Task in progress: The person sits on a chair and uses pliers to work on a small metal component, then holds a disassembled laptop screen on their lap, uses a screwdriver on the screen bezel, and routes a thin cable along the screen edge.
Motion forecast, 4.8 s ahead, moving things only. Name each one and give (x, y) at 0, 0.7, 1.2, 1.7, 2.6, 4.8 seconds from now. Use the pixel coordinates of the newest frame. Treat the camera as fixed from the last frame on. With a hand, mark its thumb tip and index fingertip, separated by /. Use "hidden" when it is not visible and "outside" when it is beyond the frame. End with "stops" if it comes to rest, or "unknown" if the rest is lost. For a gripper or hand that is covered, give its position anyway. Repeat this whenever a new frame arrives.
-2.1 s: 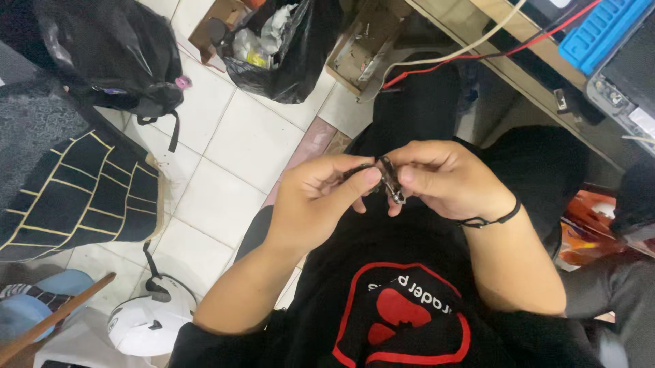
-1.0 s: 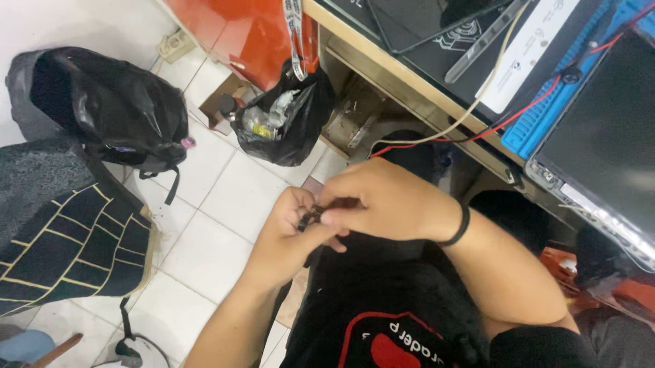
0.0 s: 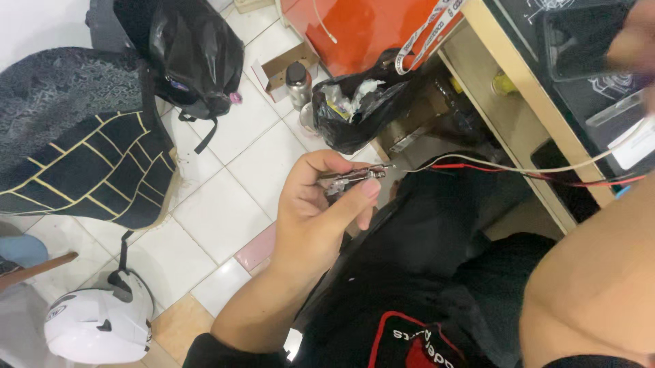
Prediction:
small metal laptop hinge: (356, 178) (402, 237) (394, 237) (396, 238) (405, 242) (402, 185)
left hand: (368, 189)/(345, 168) (405, 247)/(391, 227) (402, 252)/(386, 231) (403, 253)/(389, 234) (409, 254)/(395, 237) (391, 195)/(375, 155)

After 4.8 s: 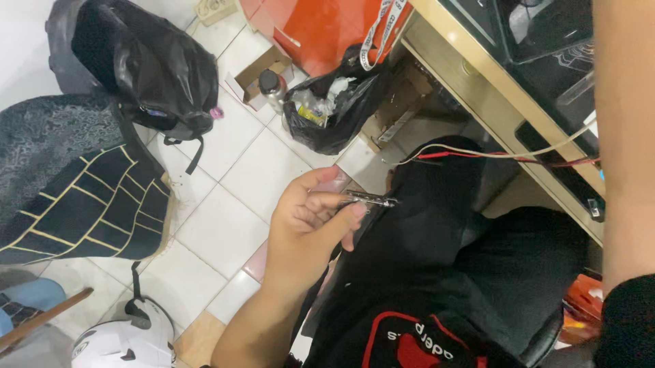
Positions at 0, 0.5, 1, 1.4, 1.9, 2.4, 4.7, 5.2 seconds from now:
small metal laptop hinge: (368, 198) (397, 230) (435, 270) (435, 271) (431, 267) (424, 240) (349, 208) (358, 249)
left hand: (358, 212)/(338, 171) (390, 244)/(383, 211) (423, 266)/(426, 264) (425, 260)/(428, 261) (429, 256)/(428, 256) (418, 231)/(418, 233) (354, 219)/(351, 198) (364, 258)/(345, 253)

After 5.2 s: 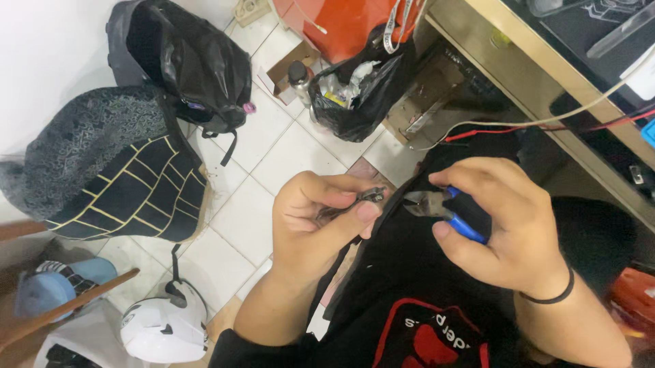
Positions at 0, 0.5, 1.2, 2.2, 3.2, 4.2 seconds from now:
small metal laptop hinge: (356, 201) (369, 205) (378, 204) (396, 190) (388, 204) (402, 215)
blue-handled cutting pliers: (442, 206) (432, 207) (435, 208) (436, 209) (439, 217) (445, 226)
left hand: (363, 211)/(343, 203) (374, 218)/(359, 210) (381, 219)/(367, 210) (398, 203)/(380, 206) (387, 213)/(379, 202) (393, 218)/(384, 209)
right hand: (445, 225)/(446, 181) (437, 225)/(438, 180) (441, 230)/(439, 178) (434, 234)/(437, 194) (436, 239)/(441, 194) (441, 242)/(448, 206)

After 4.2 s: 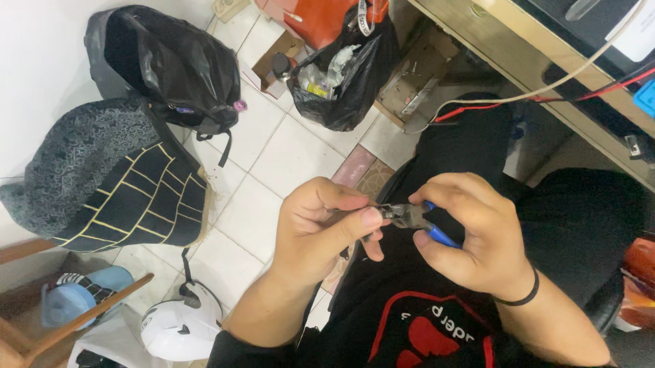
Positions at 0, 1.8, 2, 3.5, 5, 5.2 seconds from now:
small metal laptop hinge: (375, 213) (358, 159) (369, 166) (443, 251) (462, 233) (464, 236)
left hand: (366, 216)/(356, 208) (357, 170)/(341, 135) (368, 183)/(330, 128) (428, 234)/(433, 229) (459, 244)/(453, 232) (453, 246)/(450, 234)

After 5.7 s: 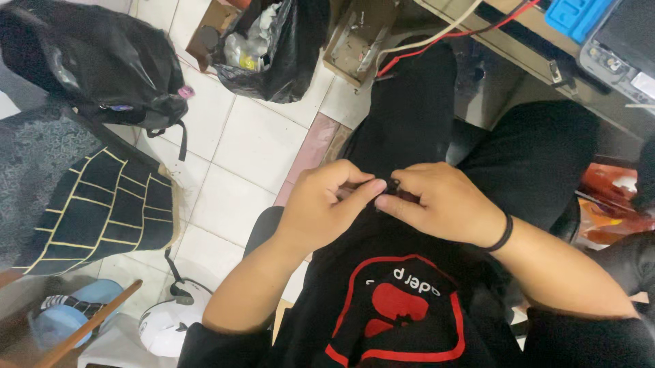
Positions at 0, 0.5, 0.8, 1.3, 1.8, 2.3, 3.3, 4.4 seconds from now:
small metal laptop hinge: (389, 187) (384, 176) (388, 180) (394, 197) (396, 186) (403, 214) (389, 180) (400, 182)
left hand: (378, 187)/(372, 185) (378, 177)/(362, 178) (383, 182)/(367, 181) (396, 196)/(394, 195) (393, 185)/(384, 184) (398, 212)/(395, 206) (383, 170)/(384, 175) (395, 179)/(385, 178)
right hand: (380, 207)/(401, 199) (377, 184)/(395, 180) (379, 187)/(397, 184) (398, 209)/(410, 210) (393, 190)/(403, 197) (402, 229)/(413, 224) (383, 198)/(403, 195) (387, 188)/(407, 194)

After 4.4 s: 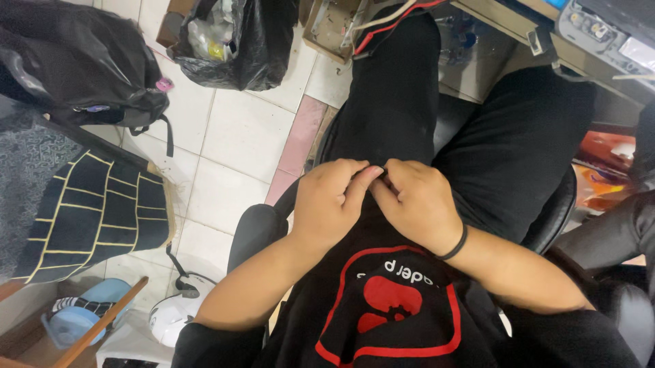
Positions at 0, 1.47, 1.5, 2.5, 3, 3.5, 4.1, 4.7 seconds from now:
small metal laptop hinge: (382, 172) (371, 185) (372, 185) (370, 181) (432, 208) (440, 227) (427, 222) (418, 176)
left hand: (376, 170)/(366, 169) (358, 164)/(356, 170) (359, 165)/(357, 171) (352, 161)/(353, 165) (401, 205)/(400, 198) (398, 224)/(400, 210) (400, 206)/(392, 195) (400, 173)/(388, 166)
right hand: (370, 179)/(391, 184) (397, 186)/(383, 161) (395, 187)/(381, 161) (374, 180)/(378, 160) (443, 210)/(442, 175) (457, 228)/(453, 188) (456, 216)/(439, 182) (404, 203)/(430, 159)

